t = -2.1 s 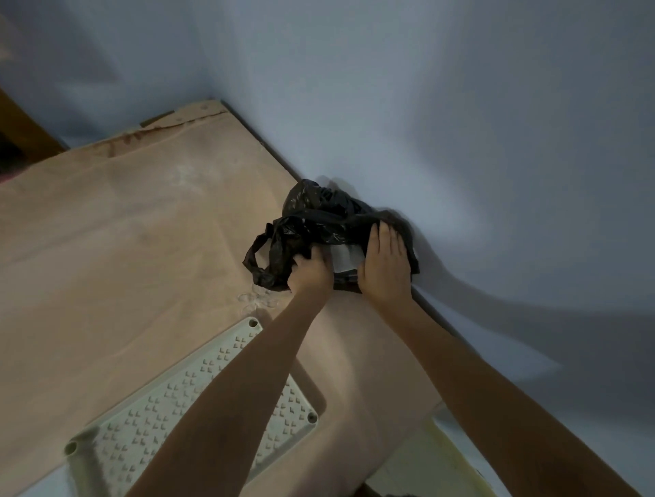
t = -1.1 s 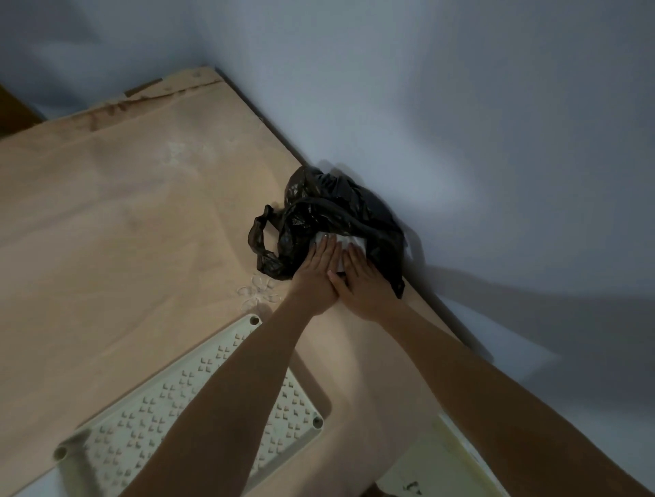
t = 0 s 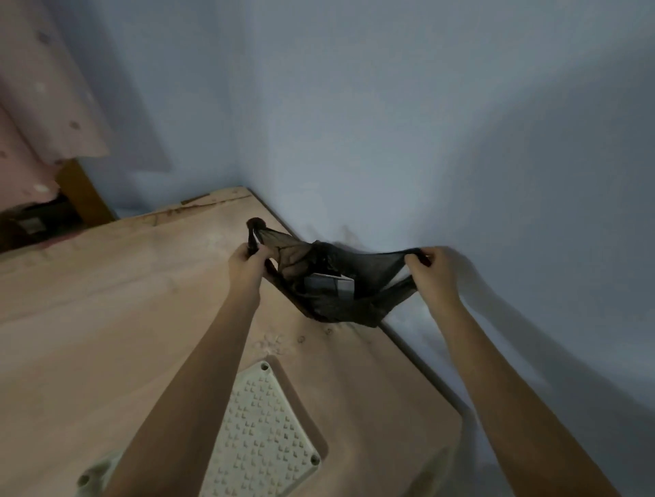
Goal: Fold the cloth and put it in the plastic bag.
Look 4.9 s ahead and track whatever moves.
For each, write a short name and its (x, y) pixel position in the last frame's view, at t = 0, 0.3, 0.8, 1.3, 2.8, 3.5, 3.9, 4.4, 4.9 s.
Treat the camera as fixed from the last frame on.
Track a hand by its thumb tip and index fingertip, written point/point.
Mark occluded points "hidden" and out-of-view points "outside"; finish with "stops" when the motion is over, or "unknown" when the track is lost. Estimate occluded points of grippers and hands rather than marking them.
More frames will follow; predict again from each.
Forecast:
black plastic bag: (333, 287) (338, 284) (351, 280) (354, 299) (352, 300) (360, 305) (360, 312) (360, 314) (351, 298)
left hand: (271, 254)/(268, 254) (265, 221)/(257, 228) (295, 205)/(289, 208) (362, 221)/(372, 227) (337, 229)/(351, 238) (365, 259)/(370, 268) (370, 282)/(348, 266) (360, 270)/(361, 242) (308, 249)/(313, 246)
right hand: (407, 256)/(411, 253) (434, 247)/(424, 230) (431, 196)/(407, 207) (357, 246)/(360, 199) (370, 233)/(354, 253) (378, 230)/(375, 257) (371, 239)/(374, 266) (373, 240)/(366, 254) (403, 253)/(392, 257)

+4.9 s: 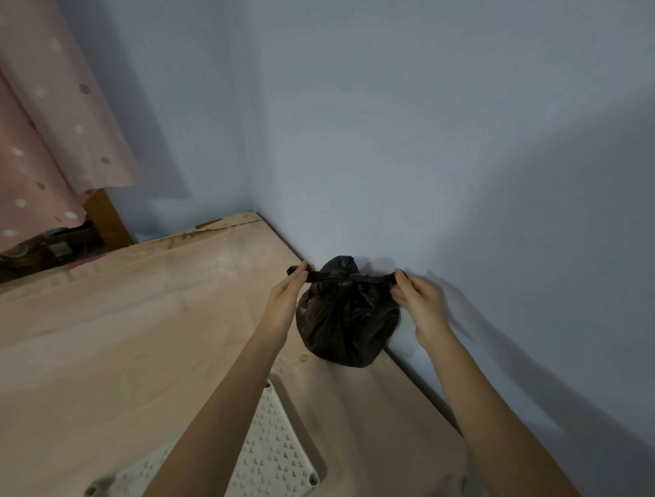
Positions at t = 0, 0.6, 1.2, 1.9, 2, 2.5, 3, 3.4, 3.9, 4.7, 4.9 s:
black plastic bag: (347, 316) (344, 325) (338, 327) (343, 328) (342, 328) (341, 332) (342, 327) (334, 326) (313, 301) (314, 296) (313, 295)
left hand: (307, 269)/(312, 266) (318, 293)/(276, 288) (273, 298)/(283, 302) (290, 318)/(308, 317) (282, 312)/(301, 312) (276, 330)/(284, 342) (332, 332)/(316, 307) (317, 330)/(298, 314) (295, 302)/(278, 290) (303, 332)/(288, 312) (289, 347)/(272, 323)
right hand: (396, 273)/(386, 276) (371, 303)/(369, 301) (398, 319)/(388, 314) (377, 323)/(371, 324) (384, 321)/(379, 323) (387, 357)/(373, 362) (348, 331)/(374, 314) (334, 330)/(351, 320) (311, 301)/(327, 290) (322, 336)/(340, 315) (313, 348)/(328, 325)

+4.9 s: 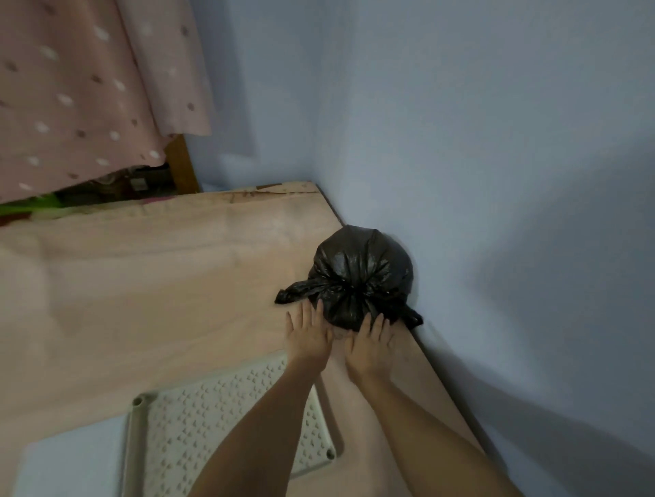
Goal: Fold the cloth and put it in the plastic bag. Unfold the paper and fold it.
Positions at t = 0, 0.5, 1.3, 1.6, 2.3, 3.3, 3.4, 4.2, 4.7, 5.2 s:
white paper pad with grey center: (72, 461) (72, 461) (72, 461) (72, 461) (111, 469) outside outside outside outside outside
left hand: (329, 322)/(317, 295) (284, 392)/(262, 366) outside outside outside outside outside outside outside outside
right hand: (352, 329)/(372, 311) (298, 383)/(311, 351) outside outside (73, 488)/(116, 456) outside outside outside outside outside

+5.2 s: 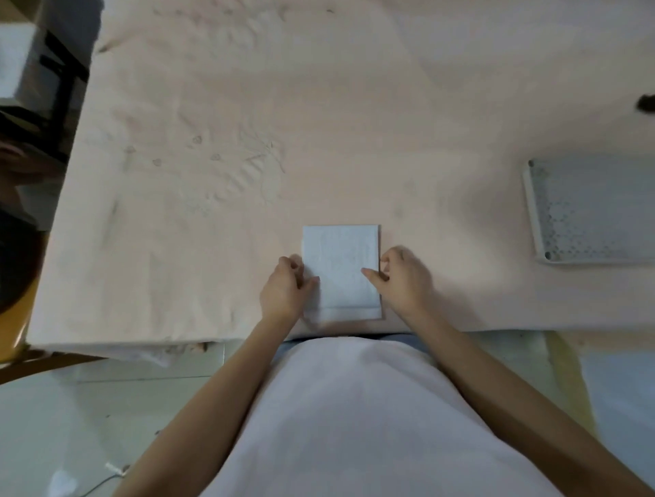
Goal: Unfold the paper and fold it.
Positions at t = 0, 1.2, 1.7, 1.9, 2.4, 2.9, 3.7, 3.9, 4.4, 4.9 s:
white paper pad with grey center: (342, 272) (342, 238) (340, 232) (340, 233) (340, 230) (339, 221) (340, 205) (340, 204) (341, 209) (339, 212)
left hand: (315, 277)/(296, 272) (322, 201)/(316, 180) (316, 172)/(309, 157) (317, 175)/(301, 154) (324, 219)/(325, 173) (312, 160)/(319, 158) (312, 137)/(294, 137) (313, 129)/(307, 128) (361, 147)/(330, 123) (358, 151)/(332, 131)
right hand: (367, 271)/(385, 269) (358, 182)/(360, 176) (351, 178)/(361, 149) (352, 180)/(360, 152) (355, 216)/(352, 168) (354, 193)/(353, 157) (353, 131)/(375, 135) (358, 135)/(369, 146) (347, 218)/(368, 211) (339, 230)/(360, 224)

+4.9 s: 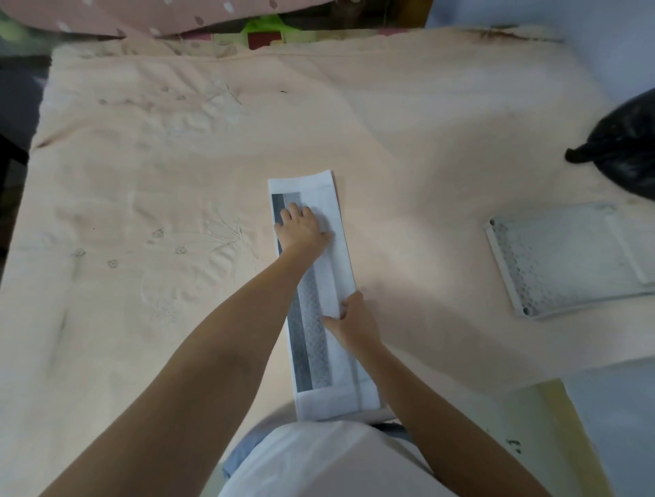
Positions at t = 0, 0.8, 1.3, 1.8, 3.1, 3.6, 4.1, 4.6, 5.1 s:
white paper pad with grey center: (319, 292) (327, 296) (371, 295) (385, 285) (385, 288) (388, 285) (342, 292) (305, 295) (297, 292)
left hand: (331, 228)/(301, 210) (331, 211)/(324, 214) (412, 198)/(400, 199) (444, 206)/(433, 208) (299, 244)/(276, 242) (315, 244)/(308, 242) (225, 234)/(210, 230) (158, 268)/(149, 267) (184, 305)/(176, 276)
right hand: (322, 314)/(343, 303) (356, 303)/(364, 313) (444, 290)/(450, 301) (482, 290)/(485, 296) (305, 317)/(329, 298) (312, 315)/(328, 309) (211, 326)/(225, 333) (141, 354)/(156, 351) (193, 366)/(199, 333)

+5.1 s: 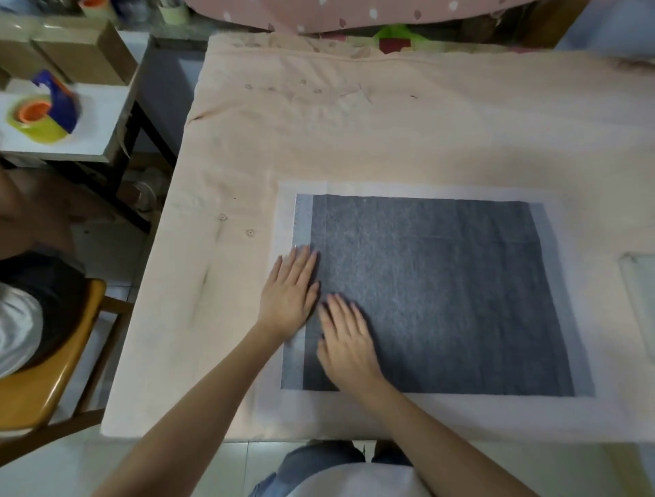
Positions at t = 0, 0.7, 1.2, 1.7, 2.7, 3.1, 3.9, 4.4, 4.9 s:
white paper pad with grey center: (430, 292) (432, 298) (445, 304) (444, 308) (499, 373) outside (489, 278) (441, 282) (442, 272)
left hand: (315, 283)/(311, 255) (336, 339)/(333, 313) (415, 409)/(405, 364) (422, 441)/(408, 396) (458, 449)/(422, 437) (605, 374)/(527, 325) (456, 108)/(422, 111) (394, 157)/(381, 157) (411, 211)/(397, 190)
right hand: (320, 342)/(325, 312) (457, 356)/(459, 333) (495, 406)/(493, 368) (509, 440)/(501, 401) (597, 438)/(597, 443) outside (596, 94)/(628, 113) (481, 161)/(498, 167) (470, 212)/(475, 195)

